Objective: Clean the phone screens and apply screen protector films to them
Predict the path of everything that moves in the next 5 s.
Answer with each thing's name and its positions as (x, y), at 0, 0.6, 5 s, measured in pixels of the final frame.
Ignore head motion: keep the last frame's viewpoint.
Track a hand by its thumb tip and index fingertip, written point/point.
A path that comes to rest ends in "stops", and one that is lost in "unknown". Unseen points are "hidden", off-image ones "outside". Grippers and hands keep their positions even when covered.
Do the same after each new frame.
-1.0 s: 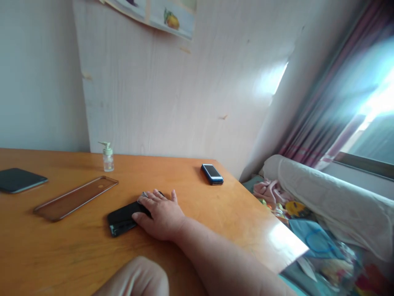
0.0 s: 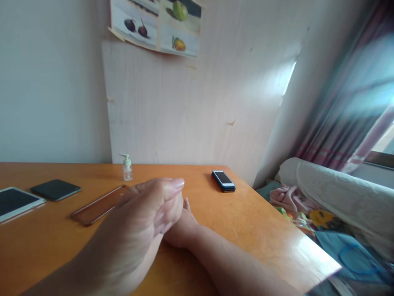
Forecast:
left hand: (166, 193)/(155, 225) (172, 181)/(158, 201) (183, 191)/(187, 197)

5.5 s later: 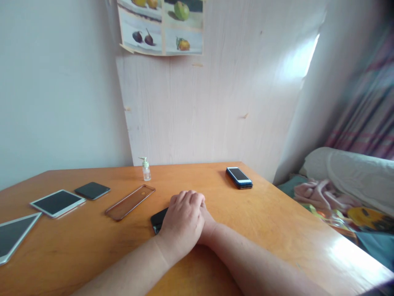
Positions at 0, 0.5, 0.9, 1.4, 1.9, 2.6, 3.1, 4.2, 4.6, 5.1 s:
black smartphone: (165, 219) (165, 219) (165, 219) (171, 217) (174, 219) (173, 221) (177, 217) stops
small white cleaning wipe: hidden hidden (176, 202) (187, 197) (179, 202) (182, 202) (188, 203) (180, 220) (187, 212) (192, 208)
left hand: (197, 213)/(206, 205) (197, 197)/(197, 189) (166, 197)/(164, 194) (161, 237)/(162, 208) (171, 239)/(165, 200) (174, 240)/(163, 199) (174, 239)/(167, 208) (174, 241)/(165, 221) stops

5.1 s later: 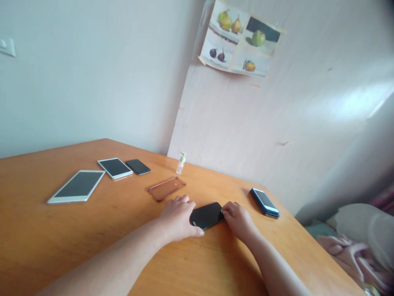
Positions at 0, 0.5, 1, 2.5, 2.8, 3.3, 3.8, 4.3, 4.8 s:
black smartphone: (207, 215) (208, 215) (212, 209) (215, 210) (214, 212) (221, 210) (221, 209) (215, 211) (216, 212)
left hand: (202, 235)/(194, 215) (199, 231)/(194, 217) (198, 223)/(204, 203) (206, 213)/(203, 221) (206, 214)/(202, 222) (208, 216)/(209, 222) (209, 216)/(209, 223) (207, 215)/(205, 223) (208, 215)/(203, 223)
right hand: (226, 212)/(223, 212) (225, 209)/(223, 209) (227, 202)/(223, 204) (229, 201)/(225, 204) (226, 201)/(222, 204) (212, 211)/(207, 212) (214, 210)/(209, 210) (221, 204)/(215, 205) (227, 199)/(222, 200)

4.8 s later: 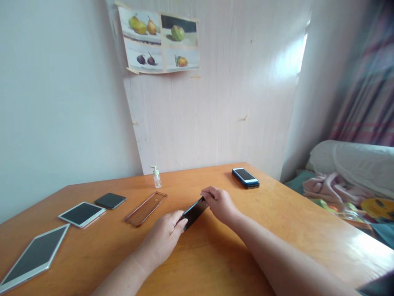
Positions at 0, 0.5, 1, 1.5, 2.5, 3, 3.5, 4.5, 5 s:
black smartphone: (195, 212) (195, 210) (193, 208) (195, 210) (194, 209) (190, 202) (186, 194) (188, 194) (186, 198)
small white cleaning wipe: hidden (207, 193) (210, 205) (206, 192) (210, 200) (208, 200) (199, 199) (189, 220) (207, 196)
left hand: (187, 220)/(186, 229) (187, 219)/(185, 228) (185, 216)/(183, 223) (185, 219)/(183, 227) (185, 218)/(184, 225) (179, 209)/(179, 217) (176, 206)/(177, 207) (178, 206)/(179, 207) (176, 207)/(177, 210)
right hand: (204, 194)/(201, 197) (207, 189)/(205, 189) (211, 202)/(211, 206) (209, 190)/(206, 193) (210, 195)/(210, 201) (208, 195)/(209, 202) (201, 193)/(203, 200) (191, 208)/(193, 211) (207, 196)/(208, 197)

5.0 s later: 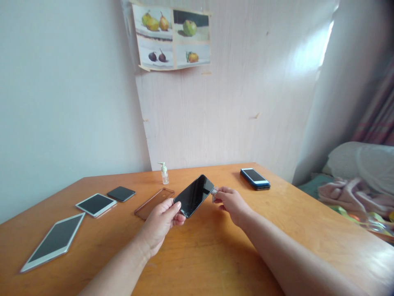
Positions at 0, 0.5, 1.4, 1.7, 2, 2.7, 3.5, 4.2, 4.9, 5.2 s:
black smartphone: (193, 196) (196, 201) (195, 212) (196, 214) (196, 217) (195, 220) stops
small white cleaning wipe: (214, 195) (216, 189) (212, 200) (211, 204) (214, 205) (204, 208) (200, 206) (188, 220) (195, 217) (198, 218)
left hand: (183, 203)/(184, 207) (186, 207)/(184, 214) (193, 227)/(187, 213) (193, 235)/(184, 222) (197, 239)/(185, 224) (194, 240)/(185, 217) (195, 240)/(183, 199) (192, 239)/(184, 201) (193, 239)/(187, 210) (194, 239)/(187, 217)
right hand: (214, 195)/(215, 195) (214, 192)/(214, 196) (215, 203)/(211, 202) (212, 199)/(212, 205) (215, 201)/(215, 202) (207, 209)/(205, 209) (203, 212)/(200, 205) (194, 220)/(190, 214) (201, 217)/(197, 215) (203, 217)/(199, 220)

